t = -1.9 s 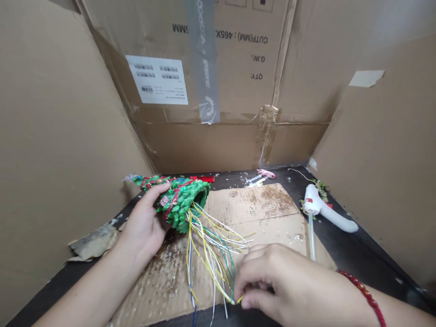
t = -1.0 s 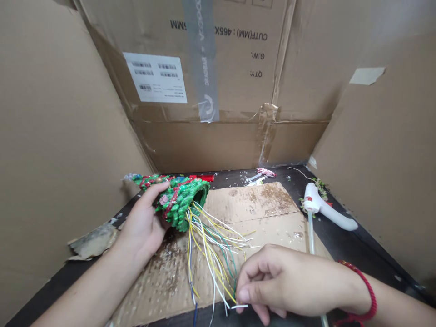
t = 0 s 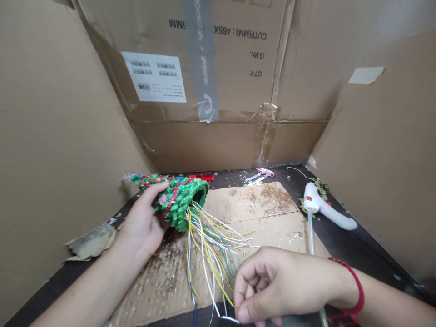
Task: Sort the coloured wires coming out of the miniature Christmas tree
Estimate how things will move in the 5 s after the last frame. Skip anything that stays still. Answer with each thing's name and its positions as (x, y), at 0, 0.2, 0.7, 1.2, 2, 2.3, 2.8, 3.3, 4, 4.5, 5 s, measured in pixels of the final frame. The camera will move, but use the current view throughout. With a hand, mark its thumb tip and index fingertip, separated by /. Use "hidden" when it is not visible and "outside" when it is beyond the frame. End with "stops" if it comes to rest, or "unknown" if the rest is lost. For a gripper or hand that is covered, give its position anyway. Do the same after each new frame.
right hand: outside/(240, 325) (240, 308)/outside (251, 300)/(250, 322) (259, 289)/(273, 297) (255, 267)/(260, 276) (251, 278)/(253, 281) (255, 284)/(247, 287) (247, 293)/(249, 296) (270, 241)/(273, 251) (278, 225)/(277, 233) (255, 228)/(253, 235)

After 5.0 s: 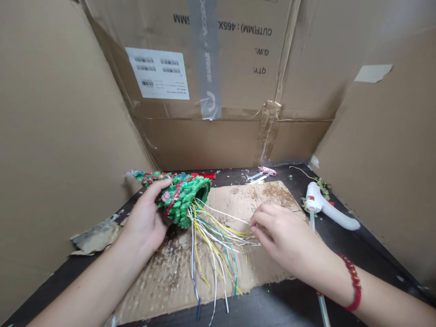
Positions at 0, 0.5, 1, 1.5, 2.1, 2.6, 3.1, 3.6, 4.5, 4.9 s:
right hand: (257, 226)/(255, 233) (262, 216)/(257, 216) (257, 231)/(258, 239) (262, 224)/(263, 229) (267, 218)/(271, 225) (262, 223)/(262, 228) (262, 220)/(264, 227) (269, 216)/(268, 222) (243, 242)/(241, 244) (247, 239)/(249, 244)

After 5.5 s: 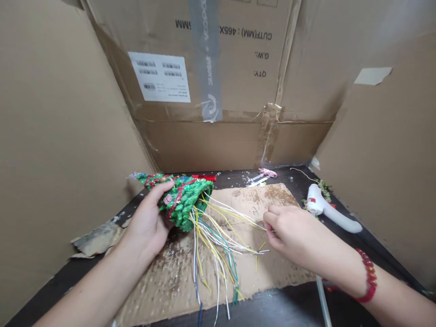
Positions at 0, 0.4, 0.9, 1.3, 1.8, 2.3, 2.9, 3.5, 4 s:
right hand: (272, 226)/(275, 234) (270, 225)/(272, 233) (259, 229)/(260, 236) (263, 232)/(259, 236) (264, 234)/(263, 239) (272, 238)/(271, 245) (279, 231)/(282, 239) (252, 238)/(246, 245) (249, 240)/(250, 245)

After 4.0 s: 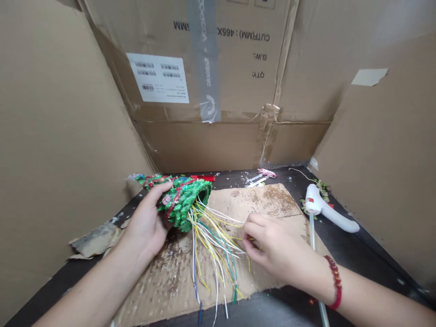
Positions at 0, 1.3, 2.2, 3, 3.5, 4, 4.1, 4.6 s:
right hand: (247, 240)/(249, 245) (261, 239)/(253, 243) (251, 240)/(253, 243) (257, 233)/(254, 248) (252, 243)/(272, 259) (256, 254)/(276, 261) (257, 254)/(276, 260) (269, 262)/(282, 271)

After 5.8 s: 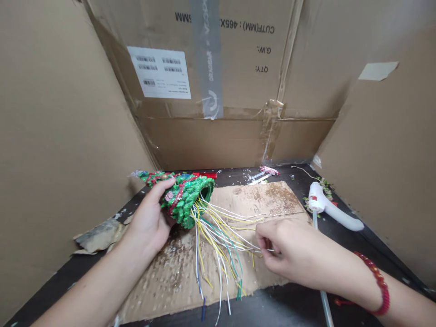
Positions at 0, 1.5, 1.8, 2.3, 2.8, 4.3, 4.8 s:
right hand: (274, 252)/(270, 254) (276, 203)/(277, 206) (270, 218)/(268, 221) (275, 226)/(277, 235) (277, 224)/(279, 234) (283, 224)/(287, 236) (262, 243)/(257, 248)

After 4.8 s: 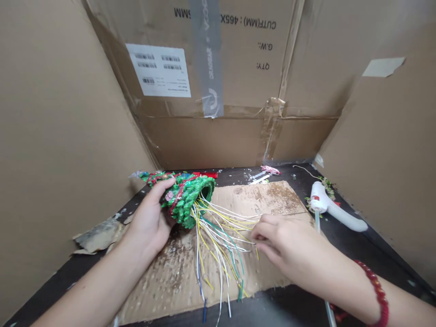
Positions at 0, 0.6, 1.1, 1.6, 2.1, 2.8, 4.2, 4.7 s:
right hand: (263, 244)/(258, 249) (273, 241)/(269, 246) (273, 231)/(277, 242) (278, 233)/(287, 247) (257, 243)/(262, 244) (260, 235)/(266, 246) (266, 254)/(262, 255) (277, 236)/(268, 236)

